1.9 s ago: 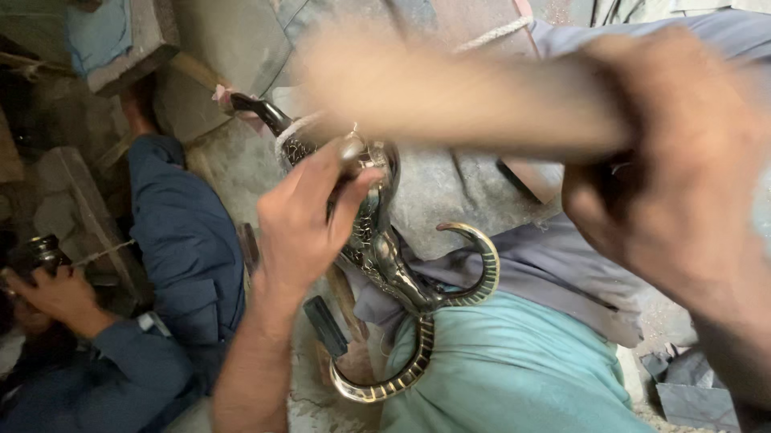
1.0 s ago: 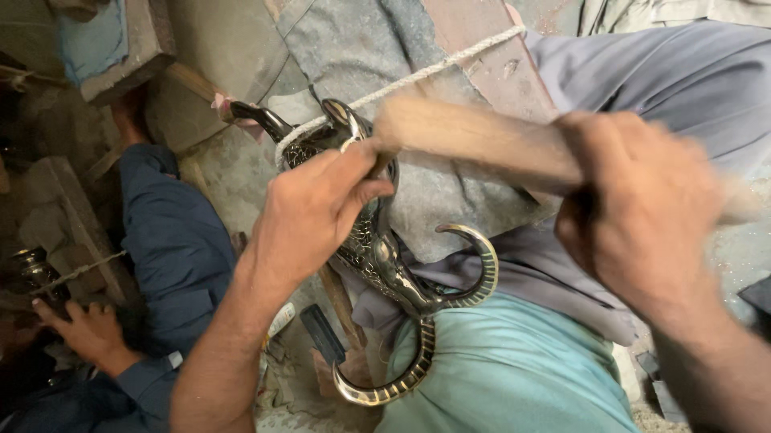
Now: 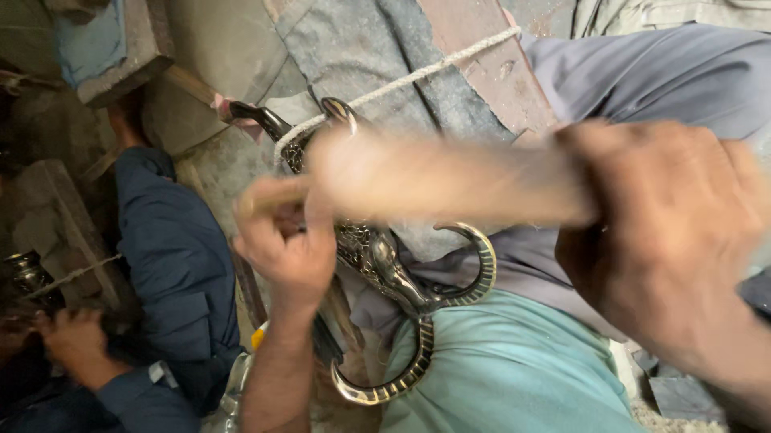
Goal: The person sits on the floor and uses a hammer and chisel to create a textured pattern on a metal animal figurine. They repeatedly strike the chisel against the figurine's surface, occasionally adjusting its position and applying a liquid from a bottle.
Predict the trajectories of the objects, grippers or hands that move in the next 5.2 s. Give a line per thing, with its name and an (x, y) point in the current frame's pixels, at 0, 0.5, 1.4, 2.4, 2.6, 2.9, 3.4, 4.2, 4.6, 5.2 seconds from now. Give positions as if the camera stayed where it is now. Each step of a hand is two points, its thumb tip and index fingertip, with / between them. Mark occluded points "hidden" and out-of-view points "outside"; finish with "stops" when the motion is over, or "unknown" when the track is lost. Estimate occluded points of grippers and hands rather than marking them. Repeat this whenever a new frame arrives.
wooden mallet stick: (530, 184) (613, 129) (531, 196) (533, 160) (530, 155) (504, 175) (513, 220) (554, 198) (629, 167) (429, 28)
small chisel: (279, 195) (398, 148) (434, 162) hidden hidden hidden (288, 256) (472, 309) (312, 202) (325, 174)
horned metal animal figurine: (361, 231) (361, 231) (361, 231) (361, 231) (361, 231) (361, 231) (361, 231) (373, 236) (328, 260) (328, 260)
left hand: (324, 184)/(293, 177) (401, 177)/(393, 143) (402, 175)/(412, 163) (378, 198)/(370, 182) (371, 197)/(360, 181) (357, 205)/(340, 192) (324, 252)/(300, 248) (495, 337)/(493, 323) (357, 209)/(333, 191) (359, 174)/(339, 168)
right hand: (587, 201)/(573, 142) (559, 196)/(608, 142) (550, 243)/(556, 191) (566, 153)/(546, 120) (571, 146)/(539, 116) (541, 152)/(522, 116) (562, 233)/(557, 169) (545, 252)/(543, 207) (592, 218)/(625, 178) (552, 44)/outside

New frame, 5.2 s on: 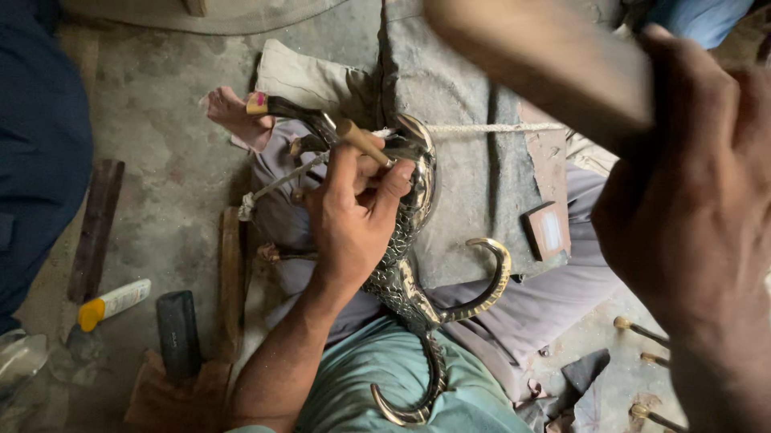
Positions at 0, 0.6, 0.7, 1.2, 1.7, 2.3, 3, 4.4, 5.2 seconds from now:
wooden mallet stick: (590, 84) (518, 91) (506, 69) (590, 69) (637, 205) (567, 276) (666, 211) (543, 86) (555, 98)
small chisel: (366, 146) (379, 159) (377, 150) (406, 142) (481, 171) (477, 162) (474, 174) (372, 141) (377, 161)
left hand: (408, 164)/(383, 148) (407, 166)/(387, 162) (411, 167)/(390, 163) (427, 173)/(411, 136) (448, 174)/(477, 162) (449, 173)/(488, 164) (434, 177)/(471, 161) (406, 158)/(382, 156) (404, 168)/(381, 167)
right hand: (664, 147)/(666, 72) (580, 64)/(519, 13) (600, 66)/(547, 0) (661, 120)/(646, 43) (592, 246)/(635, 212) (546, 292)/(576, 275) (600, 248)/(670, 208) (630, 101)/(606, 40) (601, 80)/(577, 13)

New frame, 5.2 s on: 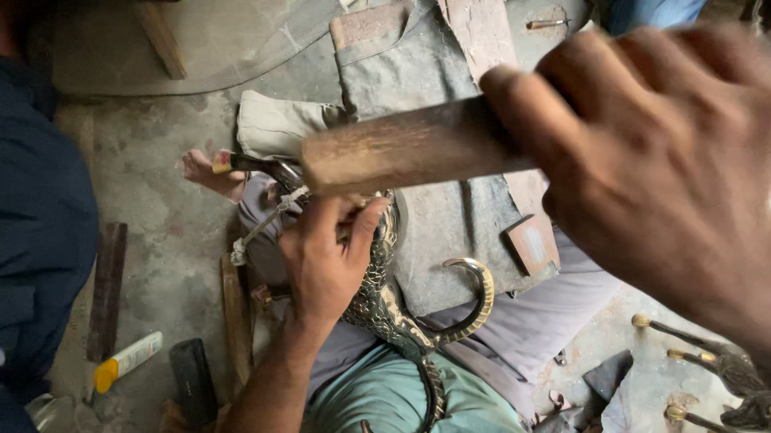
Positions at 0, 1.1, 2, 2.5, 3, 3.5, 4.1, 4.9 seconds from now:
wooden mallet stick: (494, 135) (529, 255) (601, 243) (610, 191) (624, 220) (637, 140) (375, 53) (559, 57)
small chisel: (352, 201) (444, 217) (446, 176) (448, 177) (437, 188) (330, 152) (329, 170) (383, 145)
left hand: (378, 204)/(357, 205) (407, 210)/(434, 204) (415, 202)/(437, 166) (416, 204)/(431, 171) (416, 214)/(427, 177) (370, 178)/(350, 172) (373, 186)/(349, 187) (397, 183)/(378, 158)
right hand: (537, 111)/(494, 58) (542, 296)/(556, 252) (557, 283)/(594, 250) (561, 246)/(603, 206) (607, 237)/(629, 213) (631, 200)/(660, 146) (444, 16)/(416, 9) (591, 118)/(591, 54)

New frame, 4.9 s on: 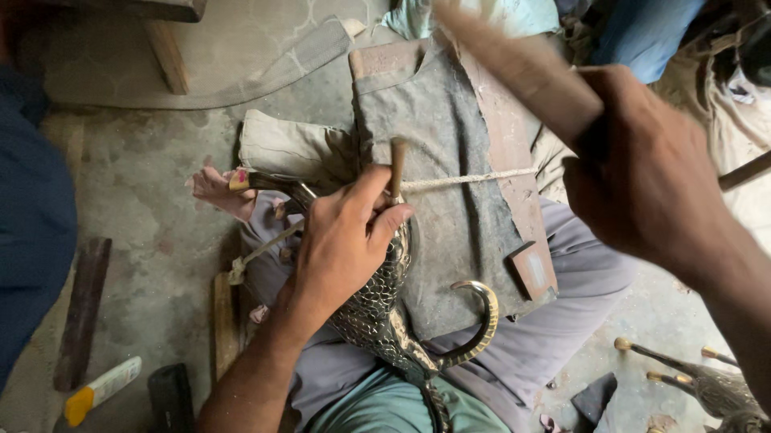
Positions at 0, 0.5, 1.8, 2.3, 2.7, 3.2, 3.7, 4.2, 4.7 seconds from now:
wooden mallet stick: (560, 99) (566, 219) (621, 137) (462, 60) (470, 111) (566, 177) (713, 217) (626, 158) (520, 118)
small chisel: (396, 171) (453, 200) (421, 171) (357, 178) (370, 196) (373, 173) (457, 211) (431, 195) (376, 180)
left hand: (409, 207)/(390, 183) (436, 219)/(449, 187) (415, 206)/(410, 187) (392, 204)/(369, 202) (398, 217)/(377, 215) (400, 200)/(385, 193) (420, 216)/(456, 199) (421, 224)/(424, 194) (397, 213)/(375, 195)
right hand: (589, 155)/(588, 98) (602, 257)/(598, 209) (572, 198)/(611, 128) (543, 84)/(488, 38) (521, 99)/(468, 67) (627, 184)/(601, 132) (640, 249)/(678, 208) (585, 215)/(643, 155) (580, 143)/(541, 98)

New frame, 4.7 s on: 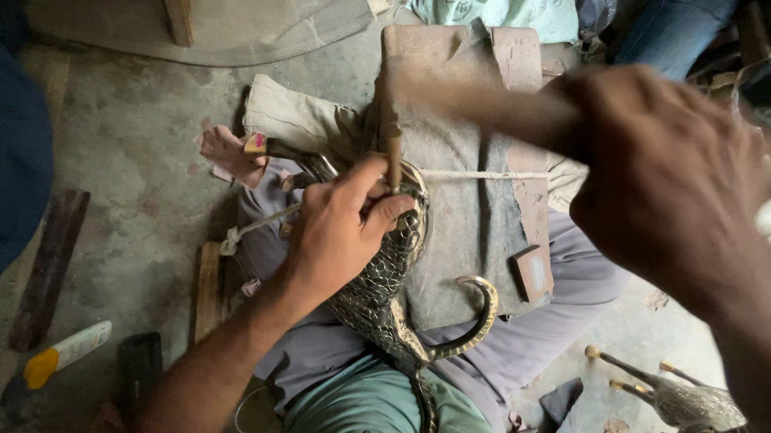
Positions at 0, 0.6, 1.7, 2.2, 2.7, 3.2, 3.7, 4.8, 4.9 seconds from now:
wooden mallet stick: (548, 120) (425, 124) (541, 256) (548, 183) (536, 291) (552, 287) (613, 201) (568, 96) (580, 130)
small chisel: (394, 164) (345, 201) (450, 166) (435, 151) (459, 219) (468, 154) (474, 168) (414, 140) (439, 145)
left hand: (411, 201)/(390, 180) (387, 210)/(365, 210) (428, 207)/(433, 172) (424, 194)/(417, 161) (418, 215)/(450, 211) (451, 197)/(450, 167) (447, 207)/(448, 175) (426, 182)/(411, 156) (439, 191)/(429, 162)
right hand: (604, 153)/(573, 103) (434, 112)/(425, 70) (516, 291)/(528, 272) (530, 237)/(549, 210) (503, 322)/(533, 305) (520, 327)/(537, 303) (567, 260)/(594, 226) (604, 153)/(598, 103) (578, 186)/(591, 109)

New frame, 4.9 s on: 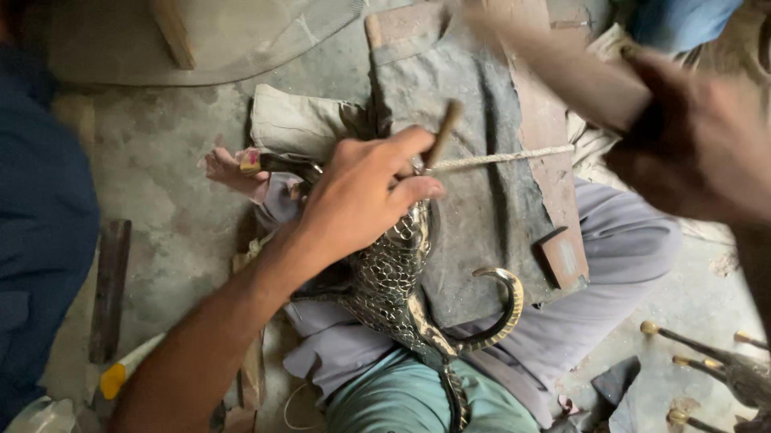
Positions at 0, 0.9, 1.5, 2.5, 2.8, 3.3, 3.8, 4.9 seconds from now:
wooden mallet stick: (602, 94) (675, 197) (606, 60) (466, 23) (548, 28) (600, 164) (613, 193) (437, 41)
small chisel: (441, 136) (430, 123) (441, 122) (356, 150) (379, 140) (448, 173) (422, 165) (331, 186)
left hand: (446, 184)/(433, 154) (443, 174)/(425, 146) (444, 170)/(436, 140) (397, 175)/(374, 174) (411, 175)/(389, 163) (435, 201)/(446, 168) (426, 189)/(428, 179) (376, 186)/(353, 185)
right hand: (605, 158)/(613, 67) (624, 250)/(670, 221) (605, 127)/(623, 62) (549, 40)/(524, 6) (600, 67)/(567, 26) (620, 172)/(633, 143) (616, 211)/(643, 183) (337, 45)/(310, 11)

